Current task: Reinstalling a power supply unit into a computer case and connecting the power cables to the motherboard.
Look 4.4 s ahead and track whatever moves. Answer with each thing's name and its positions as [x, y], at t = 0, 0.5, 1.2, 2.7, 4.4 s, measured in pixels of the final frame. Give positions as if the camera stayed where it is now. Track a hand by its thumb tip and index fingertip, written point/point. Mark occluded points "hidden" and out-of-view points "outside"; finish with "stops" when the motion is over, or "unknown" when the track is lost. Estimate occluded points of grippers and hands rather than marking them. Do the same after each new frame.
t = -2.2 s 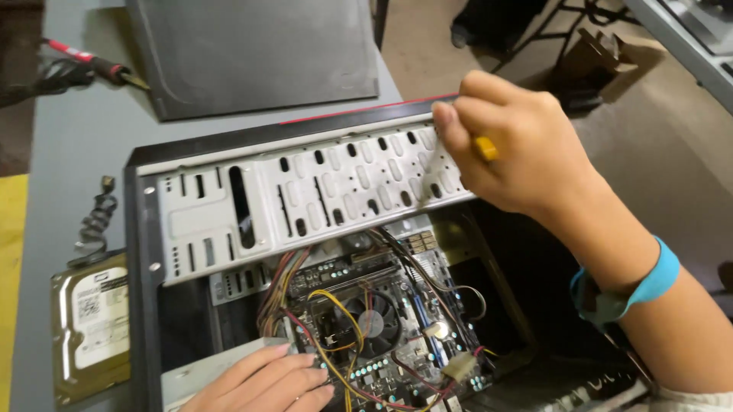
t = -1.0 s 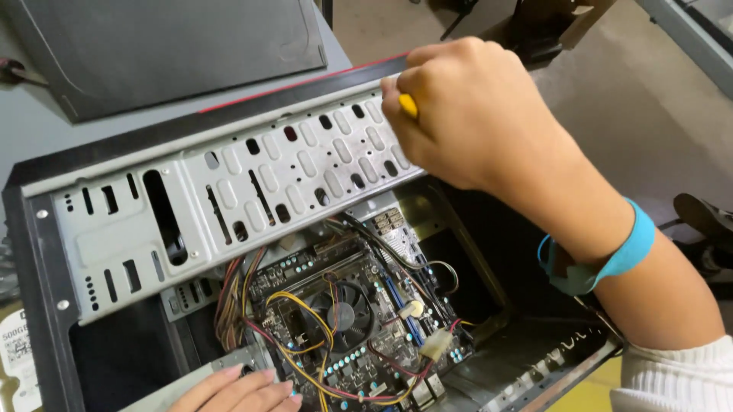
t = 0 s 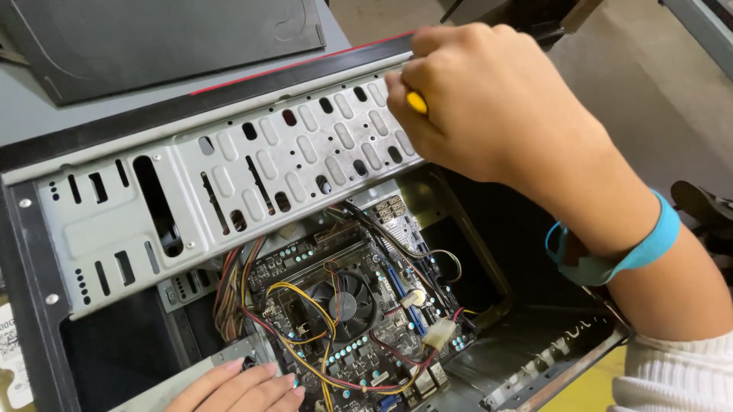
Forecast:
paintbrush with blue and yellow handle: [416, 104] [544, 98] [714, 154] outside hidden
left hand: [288, 404]/[299, 389] outside/[293, 393] outside/[287, 403] outside outside
right hand: [397, 80]/[436, 100] [612, 8]/[580, 67] [707, 87]/[693, 157] outside unknown

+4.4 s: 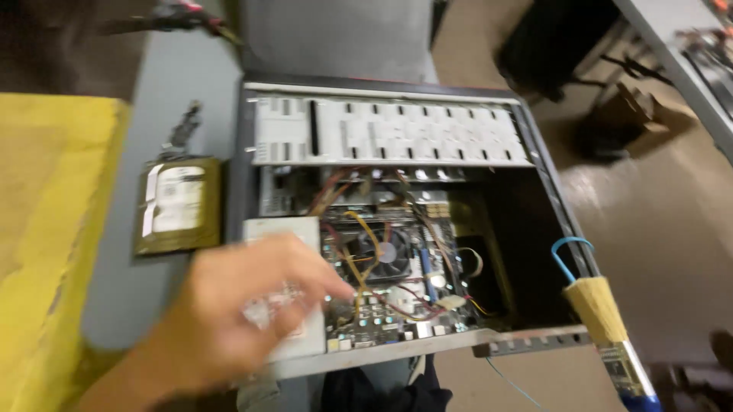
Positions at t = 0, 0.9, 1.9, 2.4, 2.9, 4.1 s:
paintbrush with blue and yellow handle: hidden outside [129, 321] [138, 307] [140, 303] [145, 304]
left hand: [319, 305]/[335, 303] outside [174, 331]/[132, 317] [206, 332]/[147, 313] [202, 332]/[152, 311] [193, 336]/[152, 312]

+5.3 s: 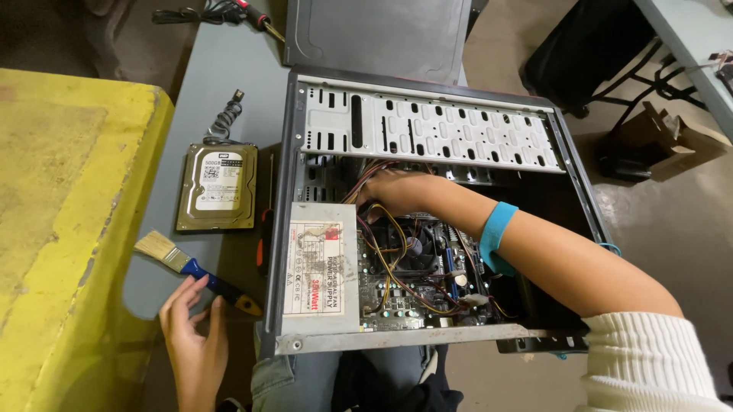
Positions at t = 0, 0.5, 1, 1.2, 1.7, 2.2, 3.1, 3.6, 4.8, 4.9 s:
left hand: [222, 305]/[207, 282] [222, 306]/[205, 284] [221, 306]/[204, 285] [221, 306]/[205, 284] [221, 308]/[207, 287] [218, 313]/[204, 290] [172, 303]/[155, 278] [398, 198]/[410, 198] [390, 191]/[395, 191] [390, 191]/[393, 191]
right hand: [373, 222]/[357, 211] [377, 221]/[361, 215] [376, 219]/[363, 214] [375, 220]/[361, 212] [376, 219]/[355, 210] [379, 208]/[359, 210] [437, 212]/[433, 208] [439, 220]/[448, 224] [439, 206]/[452, 223] [438, 207]/[450, 222]

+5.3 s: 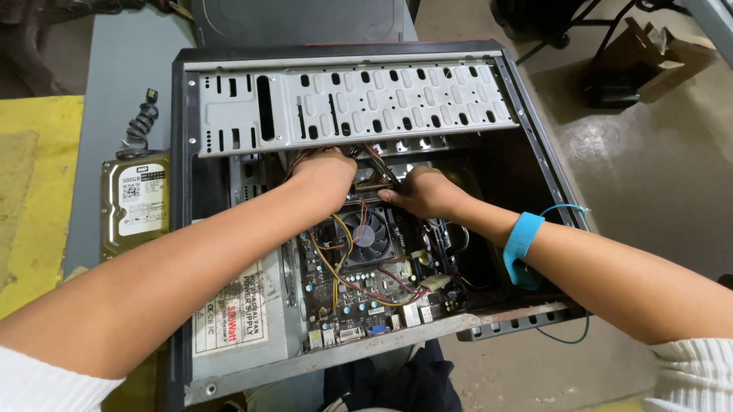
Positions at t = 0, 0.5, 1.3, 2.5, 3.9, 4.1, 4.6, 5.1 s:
left hand: [325, 184]/[329, 183] [326, 187]/[333, 187] [317, 190]/[326, 187] [326, 197]/[319, 187] [330, 189]/[326, 180] [331, 182]/[331, 173] [329, 200]/[322, 174] [334, 171]/[329, 169]

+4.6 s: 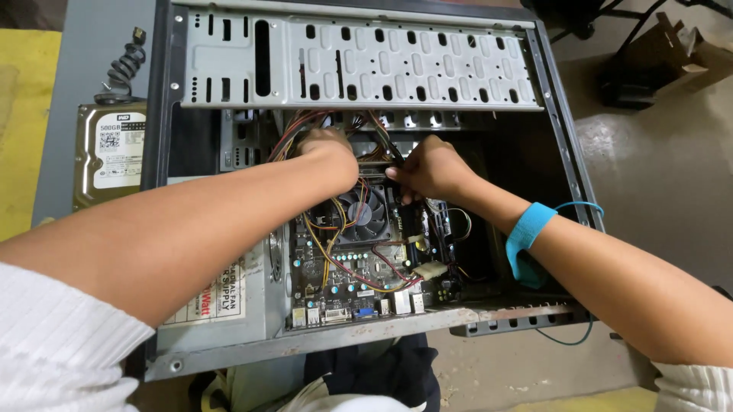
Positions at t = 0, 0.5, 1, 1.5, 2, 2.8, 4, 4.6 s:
hard drive with white label: [112, 153] [112, 153] [112, 153] [112, 153] [112, 153] [136, 158] [84, 171] [69, 186]
left hand: [325, 174]/[321, 145] [334, 143]/[329, 141] [231, 253]/[223, 240] [31, 274]/[8, 244] [50, 221]/[4, 188] [197, 170]/[91, 108] [94, 170]/[58, 112] [109, 190]/[32, 105]
right hand: [392, 175]/[400, 186] [390, 175]/[408, 197] [440, 209]/[451, 224] [438, 377]/[430, 372] [499, 325]/[481, 321] [476, 315]/[457, 312] [481, 318]/[459, 314] [480, 321]/[458, 319]

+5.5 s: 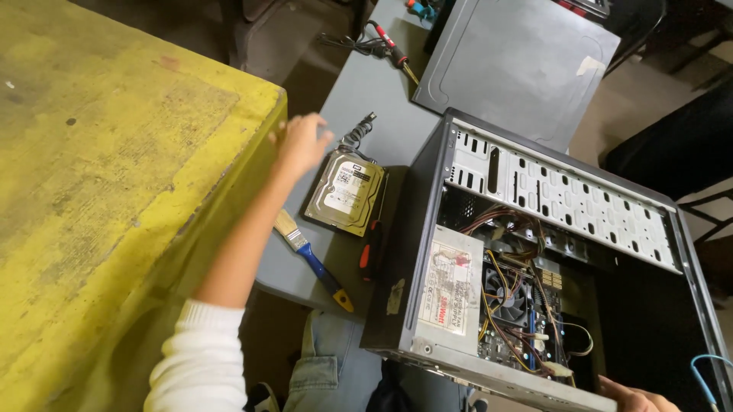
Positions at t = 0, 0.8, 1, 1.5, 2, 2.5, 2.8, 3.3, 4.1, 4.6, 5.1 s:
screwdriver with orange and black handle: [373, 229] [373, 229] [373, 229] [370, 240] [366, 253] [381, 246] outside outside outside outside outside
left hand: [338, 142]/[325, 129] [379, 239]/[375, 232] [371, 268]/[380, 246] [370, 267]/[372, 253] [365, 266]/[354, 273] [337, 340]/[310, 355] outside outside [474, 391]/[471, 369] [473, 399]/[473, 379] outside
right hand: [604, 400]/[598, 380] [630, 394]/[600, 399] [642, 410]/[604, 399] outside unknown

